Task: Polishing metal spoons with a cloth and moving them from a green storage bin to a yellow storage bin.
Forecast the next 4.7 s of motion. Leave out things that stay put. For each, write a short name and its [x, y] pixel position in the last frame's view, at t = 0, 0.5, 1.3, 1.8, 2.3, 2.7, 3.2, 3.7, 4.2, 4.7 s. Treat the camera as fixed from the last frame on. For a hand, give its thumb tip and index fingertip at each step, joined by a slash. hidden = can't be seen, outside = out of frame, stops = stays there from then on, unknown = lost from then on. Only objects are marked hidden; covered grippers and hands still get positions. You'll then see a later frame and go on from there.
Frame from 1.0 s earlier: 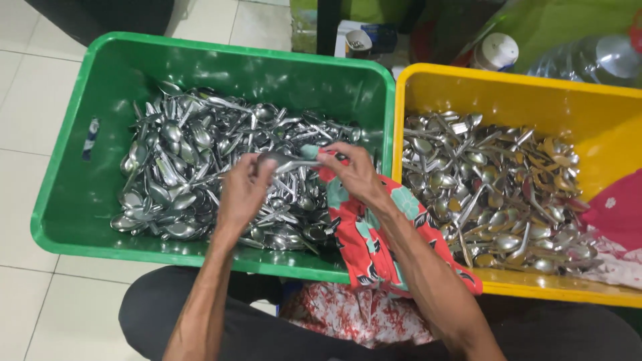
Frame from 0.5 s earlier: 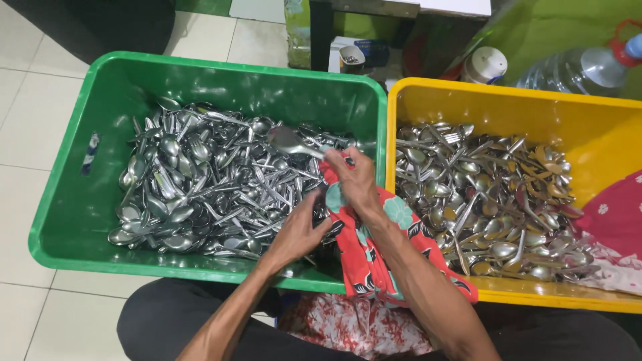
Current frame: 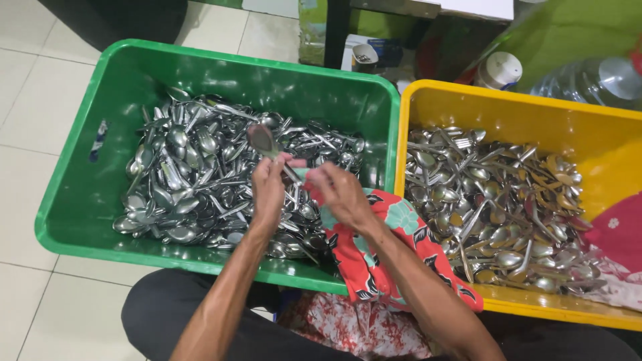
red floral cloth: [386, 246] [393, 247] [390, 242] [391, 244] [388, 240] [389, 245] [389, 244] [380, 245] [366, 246] [355, 238]
metal spoon: [274, 153] [309, 160] [303, 163] [311, 169] [318, 175] [320, 179] [297, 180] [268, 181] [401, 218] [587, 271]
left hand: [281, 160]/[293, 160] [294, 178]/[301, 191] [288, 180]/[303, 191] [299, 184]/[309, 188] [310, 196]/[313, 199] [314, 173]/[304, 168] [279, 151]/[306, 149] [234, 145]/[261, 151] [307, 147]/[307, 141] [303, 178]/[305, 170]
right hand: [309, 179]/[313, 179] [302, 179]/[305, 171] [340, 149]/[341, 148] [313, 170]/[310, 163] [327, 151]/[326, 148] [322, 168]/[325, 165] [300, 171]/[294, 165] [309, 188]/[306, 189] [304, 193]/[311, 186] [306, 178]/[304, 170]

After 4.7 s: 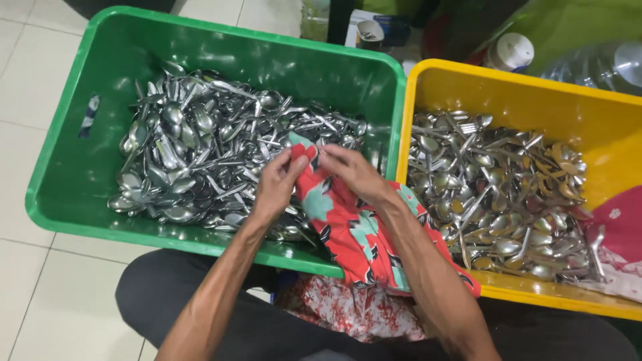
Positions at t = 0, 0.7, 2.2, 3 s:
red floral cloth: [361, 226] [378, 227] [380, 229] [416, 236]
left hand: [310, 162]/[312, 153] [233, 130]/[225, 129] [239, 133]/[233, 127] [306, 176]/[310, 188]
right hand: [314, 162]/[311, 153] [334, 148]/[336, 155] [331, 144]/[322, 146] [332, 154]/[336, 134]

